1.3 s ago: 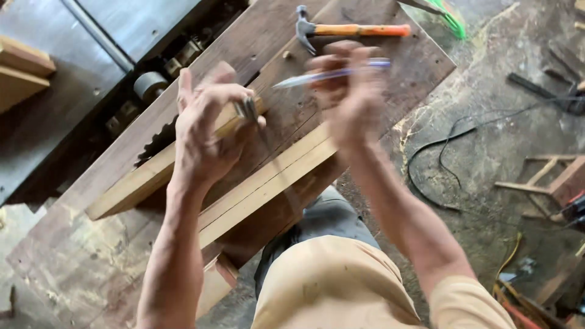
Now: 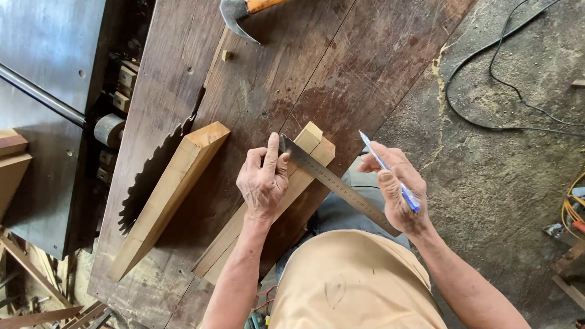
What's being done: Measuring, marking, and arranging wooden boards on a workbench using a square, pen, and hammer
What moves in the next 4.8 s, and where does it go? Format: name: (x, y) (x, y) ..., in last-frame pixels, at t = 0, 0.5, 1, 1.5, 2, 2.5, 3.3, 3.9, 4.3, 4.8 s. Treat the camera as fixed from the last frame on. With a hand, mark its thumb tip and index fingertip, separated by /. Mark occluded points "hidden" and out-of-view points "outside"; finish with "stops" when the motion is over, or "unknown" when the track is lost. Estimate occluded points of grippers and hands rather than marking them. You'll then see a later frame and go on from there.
metal try square: (329, 179) (328, 178) (328, 178) (313, 167) (300, 157) (298, 158) (303, 158) (308, 164) (165, 267) (176, 275)
blue and white pen: (389, 172) (386, 166) (378, 164) (340, 169) (327, 178) (323, 174) (336, 189) (344, 187) (440, 157) (353, 155)
narrow pale wooden board: (282, 201) (282, 201) (282, 201) (282, 201) (282, 201) (282, 201) (282, 201) (282, 201) (282, 201) (299, 185)
left hand: (285, 154)/(276, 135) (286, 154)/(277, 134) (287, 154)/(278, 135) (287, 154)/(278, 135) (287, 155)/(279, 135) (287, 155)/(279, 136) (287, 155)/(279, 135) (286, 154)/(278, 136) (115, 289)/(106, 270) (165, 308)/(167, 306)
right hand: (381, 174)/(374, 157) (373, 169)/(371, 142) (367, 165)/(361, 138) (327, 166)/(318, 153) (315, 174)/(310, 167) (311, 171)/(303, 161) (322, 189)/(316, 180) (331, 186)/(324, 177) (415, 152)/(412, 142) (327, 161)/(336, 139)

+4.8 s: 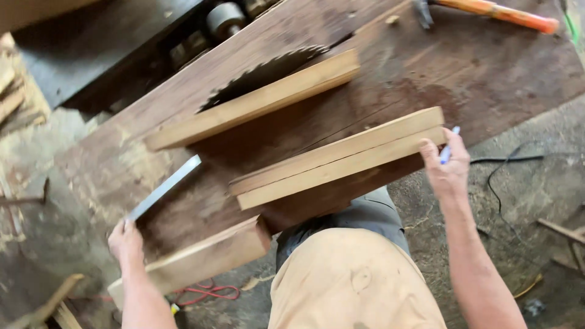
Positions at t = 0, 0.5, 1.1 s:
blue and white pen: (449, 146) (451, 156) (367, 185)
narrow pale wooden board: (342, 167) (356, 169) (354, 171)
short thick wooden block: (192, 263) (199, 262) (209, 264)
left hand: (128, 219)/(128, 220) (207, 283)/(198, 243) (212, 277)/(215, 242)
right hand: (424, 141)/(437, 130) (411, 151)/(444, 135) (341, 191)/(347, 180)

